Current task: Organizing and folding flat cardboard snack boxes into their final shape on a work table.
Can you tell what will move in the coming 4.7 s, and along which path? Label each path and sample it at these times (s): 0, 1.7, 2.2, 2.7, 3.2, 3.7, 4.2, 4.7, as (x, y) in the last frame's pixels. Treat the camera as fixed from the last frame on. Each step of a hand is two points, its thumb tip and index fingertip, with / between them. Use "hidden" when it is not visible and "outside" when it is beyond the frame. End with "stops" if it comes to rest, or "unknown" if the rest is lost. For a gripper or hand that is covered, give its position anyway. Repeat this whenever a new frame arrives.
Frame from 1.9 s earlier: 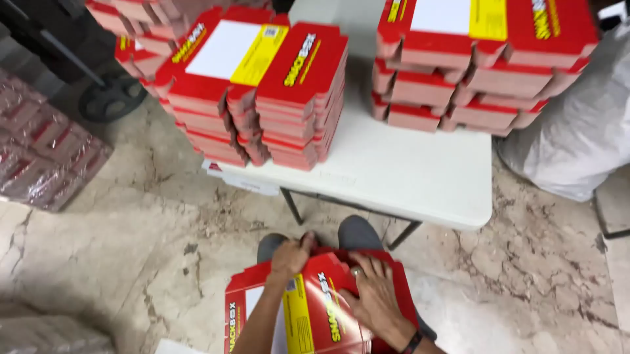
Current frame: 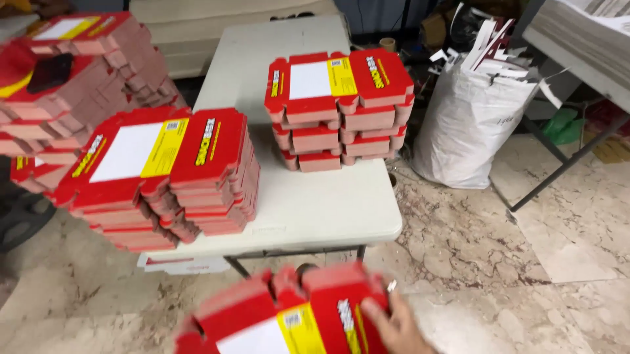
bundle of flat red snack boxes: (287, 325) (347, 130) outside outside outside outside (328, 25) (327, 32)
staggered stack of flat red snack boxes: (337, 106) (337, 106) (337, 106) (337, 106) (337, 106) (355, 61) (338, 86) (356, 39)
left hand: (195, 331)/(161, 299) (301, 202)/(269, 199) (258, 26)/(250, 43) (278, 48)/(261, 68) (288, 50)/(273, 69) (259, 7)/(264, 57) (255, 29)/(266, 58) (270, 49)/(282, 63)

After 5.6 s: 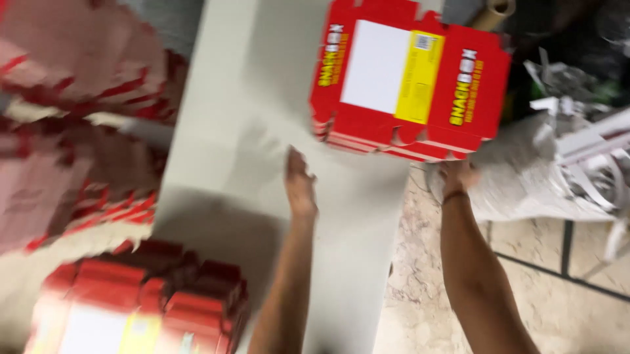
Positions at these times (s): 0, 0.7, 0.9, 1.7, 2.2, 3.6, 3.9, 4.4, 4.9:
bundle of flat red snack boxes: (133, 320) (133, 320) (163, 341) outside outside outside outside outside outside
left hand: (293, 162)/(299, 158) outside outside/(36, 353) outside outside outside outside outside unknown
right hand: (464, 152)/(458, 155) outside/(266, 344) outside outside outside unknown

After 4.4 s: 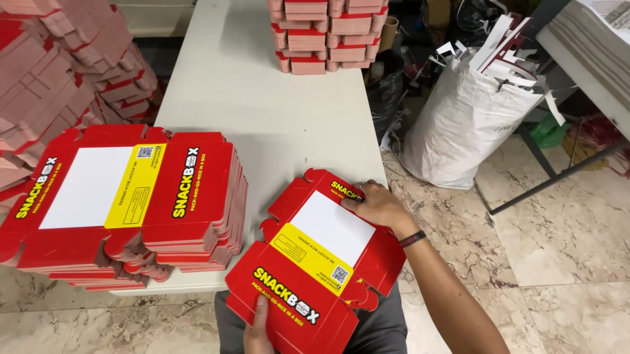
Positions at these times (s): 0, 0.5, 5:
bundle of flat red snack boxes: (315, 258) (344, 240) hidden
right hand: (341, 198)/(354, 188) (413, 175)/(422, 152) unknown

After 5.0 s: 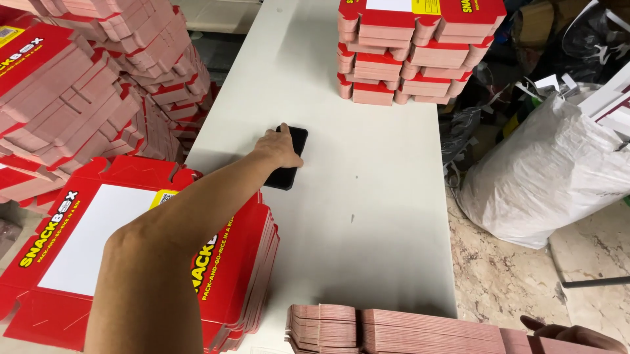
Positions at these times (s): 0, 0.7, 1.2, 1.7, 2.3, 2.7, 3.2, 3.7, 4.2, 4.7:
bundle of flat red snack boxes: hidden hidden (450, 349) (441, 351) outside outside outside outside outside outside
black smartphone: (285, 159) (266, 157) (266, 157) (266, 157) (266, 157) hidden hidden hidden hidden hidden
left hand: (299, 163)/(282, 127) (278, 74)/(250, 64) outside/(314, 305) outside/(325, 327) outside outside outside outside outside outside

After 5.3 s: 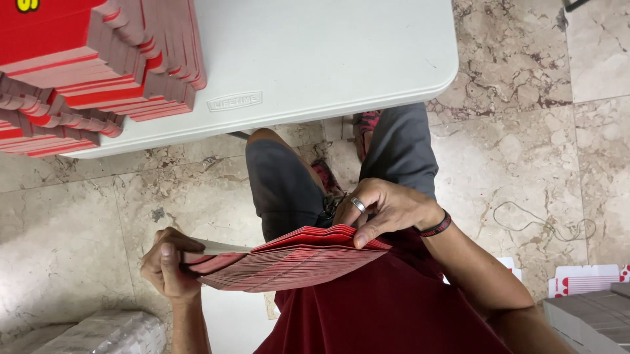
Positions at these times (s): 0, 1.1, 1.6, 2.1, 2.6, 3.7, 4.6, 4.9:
bundle of flat red snack boxes: (285, 260) (290, 248) (290, 249) (286, 249) (286, 250) (287, 243) (285, 242) (283, 239)
left hand: (167, 248)/(200, 252) (177, 241)/(208, 249) (177, 243)/(208, 251) (179, 240)/(211, 251) stops
right hand: (358, 247)/(339, 241) (350, 227)/(327, 220) (353, 248)/(333, 224) (350, 261)/(327, 225) (343, 228)/(326, 215) (339, 219)/(325, 220) (332, 212)/(316, 215) (337, 264)/(312, 216)

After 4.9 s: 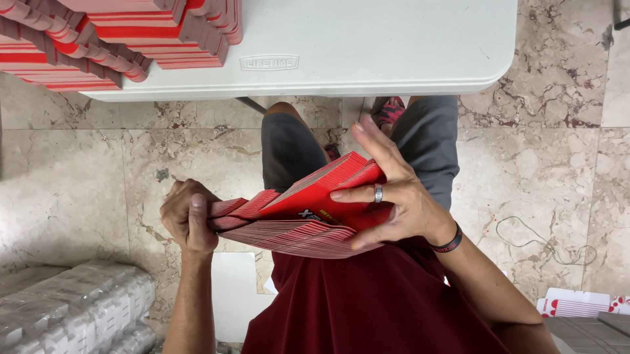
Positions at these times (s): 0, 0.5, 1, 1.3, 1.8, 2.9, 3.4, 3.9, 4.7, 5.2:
bundle of flat red snack boxes: (300, 212) (302, 211) (300, 210) (298, 216) (296, 214) (293, 216) (285, 218) (287, 215) (278, 217) (277, 220)
left hand: (197, 196)/(216, 214) (199, 195)/(216, 214) (197, 197)/(215, 214) (196, 198)/(216, 215) (197, 199)/(214, 215) (199, 199)/(215, 216) (203, 199)/(213, 217) (202, 197)/(215, 216) (208, 198)/(216, 216) (212, 198)/(217, 215)
right hand: (353, 245)/(336, 194) (351, 193)/(327, 196) (344, 233)/(328, 194) (342, 214)/(329, 197) (337, 239)/(321, 200) (331, 237)/(316, 201) (333, 221)/(312, 209) (326, 229)/(317, 198) (323, 243)/(311, 202) (324, 212)/(306, 212)

